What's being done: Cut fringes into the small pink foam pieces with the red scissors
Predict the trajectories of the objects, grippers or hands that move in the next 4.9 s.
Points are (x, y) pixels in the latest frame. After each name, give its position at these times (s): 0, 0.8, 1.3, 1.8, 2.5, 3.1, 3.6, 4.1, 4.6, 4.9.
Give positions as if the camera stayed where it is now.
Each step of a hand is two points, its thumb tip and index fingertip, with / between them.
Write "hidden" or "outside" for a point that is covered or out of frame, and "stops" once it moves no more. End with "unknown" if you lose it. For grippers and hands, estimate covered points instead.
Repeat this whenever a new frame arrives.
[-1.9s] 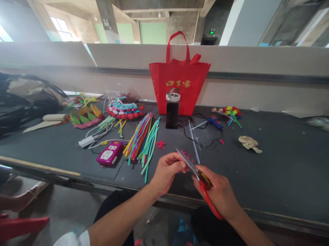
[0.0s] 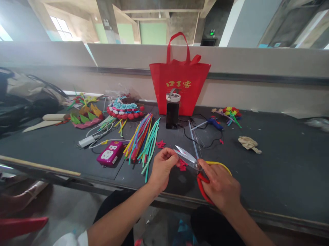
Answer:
red and yellow scissors: (199, 168) (216, 166) (216, 165) (215, 166) (206, 162) (196, 163) (198, 165) stops
small pink foam piece: (179, 161) (164, 146) (162, 144) stops
small pink foam piece: hidden hidden hidden (175, 148) (192, 162) (183, 153) stops
left hand: (181, 156)/(176, 157) (161, 144)/(164, 143) (174, 153)/(176, 154) (173, 150)/(174, 151) (192, 165)/(192, 167) (186, 155)/(184, 153) (189, 159)/(187, 158) (189, 158)/(188, 160) (188, 156)/(187, 158) (188, 156)/(186, 159)
right hand: (205, 174)/(198, 161) (207, 166)/(207, 159) (207, 165)/(208, 158) (206, 165)/(207, 158) (195, 162)/(197, 151) (195, 167)/(193, 155) (199, 170)/(193, 158) (199, 171)/(194, 160) stops

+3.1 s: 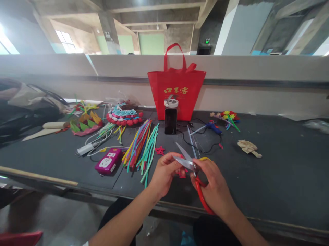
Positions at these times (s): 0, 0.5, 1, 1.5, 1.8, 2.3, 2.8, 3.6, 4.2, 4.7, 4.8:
red and yellow scissors: (196, 169) (198, 171) (198, 172) (197, 173) (198, 174) (197, 173) (197, 175) (209, 166) (208, 170) (196, 174) (196, 174)
small pink foam piece: (181, 159) (184, 161) (183, 161) (182, 159) (183, 161) (183, 160) (185, 159) (194, 168) (191, 166) (182, 160) (183, 160)
left hand: (185, 162)/(183, 160) (188, 165)/(186, 164) (188, 165)/(187, 166) (187, 163)/(186, 164) (187, 162)/(185, 166) (186, 163)/(186, 166) (186, 163)/(186, 166) (194, 171)/(195, 169) (193, 167)/(191, 167) (186, 163)/(184, 164) (186, 163)/(185, 164)
right hand: (195, 174)/(192, 161) (199, 177)/(193, 164) (199, 178)/(194, 166) (199, 178)/(193, 166) (200, 179)/(193, 168) (198, 179)/(192, 167) (197, 179)/(192, 168) (197, 171)/(198, 159) (197, 171)/(198, 160) (198, 180)/(191, 166) (198, 180)/(192, 167)

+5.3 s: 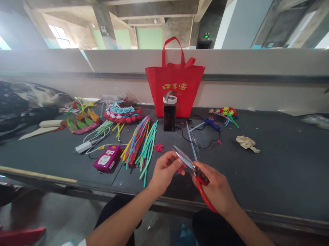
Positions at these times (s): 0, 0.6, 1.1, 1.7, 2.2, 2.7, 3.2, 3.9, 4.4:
red and yellow scissors: (196, 170) (195, 171) (204, 166) (211, 163) (203, 168) (196, 170) (197, 171) stops
small pink foam piece: (181, 158) (181, 157) (186, 161) (193, 165) (188, 161) (180, 158) (181, 159) (181, 159) (180, 157)
left hand: (184, 159)/(184, 162) (184, 160)/(184, 162) (186, 162)/(186, 163) (194, 169)/(194, 167) (190, 162)/(189, 163) (184, 159)/(182, 159) (186, 159)/(184, 162) stops
right hand: (196, 175)/(190, 165) (194, 175)/(190, 165) (194, 170)/(194, 161) (197, 169)/(200, 157) (195, 170)/(196, 158) (200, 175)/(192, 163) stops

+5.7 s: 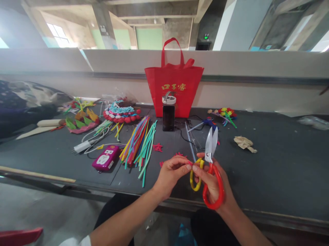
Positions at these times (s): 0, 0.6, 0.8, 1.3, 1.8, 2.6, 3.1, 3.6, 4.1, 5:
red and yellow scissors: (209, 163) (196, 172) (197, 172) (197, 175) (197, 176) (199, 179) (198, 178) (200, 177) (199, 178) (213, 165)
small pink foam piece: (191, 163) (181, 158) (181, 158) (182, 158) (182, 160) (182, 158) (181, 157) (182, 161) (182, 160) (162, 148)
left hand: (193, 168)/(191, 165) (184, 160)/(183, 160) (185, 161)/(183, 161) (185, 162)/(184, 162) (185, 161)/(185, 164) (184, 161)/(183, 165) (184, 161)/(183, 164) (183, 162)/(182, 165) (182, 160)/(180, 163) (157, 146)/(161, 145)
right hand: (195, 167)/(199, 156) (197, 175)/(190, 163) (200, 176)/(191, 164) (196, 178)/(191, 167) (194, 176)/(190, 169) (191, 178)/(191, 169) (193, 178)/(191, 170) (194, 178)/(193, 171) (193, 178)/(193, 171) (202, 168)/(203, 161)

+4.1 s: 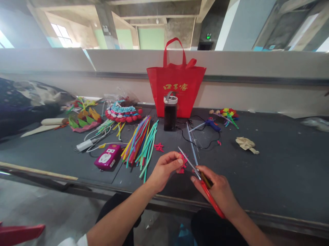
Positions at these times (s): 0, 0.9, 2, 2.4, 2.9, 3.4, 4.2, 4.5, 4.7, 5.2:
red and yellow scissors: (200, 178) (214, 165) (204, 172) (196, 167) (196, 168) (197, 168) (197, 169) (198, 170) (198, 171) (212, 164)
small pink foam piece: (184, 160) (163, 147) stops
small pink foam piece: hidden hidden (176, 153) (186, 151) (187, 153) (186, 151) (187, 152) (187, 154) (187, 152) (194, 162)
left hand: (183, 159)/(182, 162) (158, 145)/(162, 145) (178, 153)/(177, 154) (188, 155)/(186, 155) (189, 155)/(187, 156) (188, 156)/(186, 157) (189, 157)/(187, 157) (190, 157)/(187, 158) (189, 157)/(187, 157) (195, 163)/(194, 162)
right hand: (194, 178)/(194, 172) (204, 168)/(204, 161) (197, 172)/(198, 162) (195, 171)/(194, 159) (196, 171)/(194, 160) (197, 171)/(194, 160) (197, 172)/(194, 162) (197, 172)/(193, 163) (196, 172)/(192, 164) (200, 167)/(201, 155)

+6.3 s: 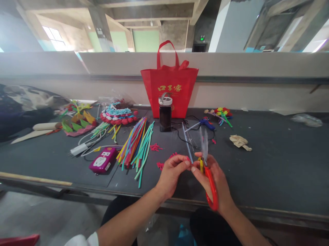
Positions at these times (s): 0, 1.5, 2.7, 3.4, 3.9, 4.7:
red and yellow scissors: (206, 165) (193, 170) (205, 163) (210, 162) (202, 168) (193, 170)
small pink foam piece: (190, 164) (181, 153) (189, 163) (192, 163) (184, 158) (180, 158)
left hand: (190, 162)/(190, 162) (183, 157)/(182, 160) (190, 164)/(190, 164) (193, 167)/(191, 163) (186, 160)/(185, 161) (182, 157)/(181, 159)
right hand: (194, 167)/(196, 156) (192, 173)/(189, 163) (193, 167)/(195, 155) (195, 167)/(200, 155) (192, 169)/(193, 158) (193, 173)/(189, 162)

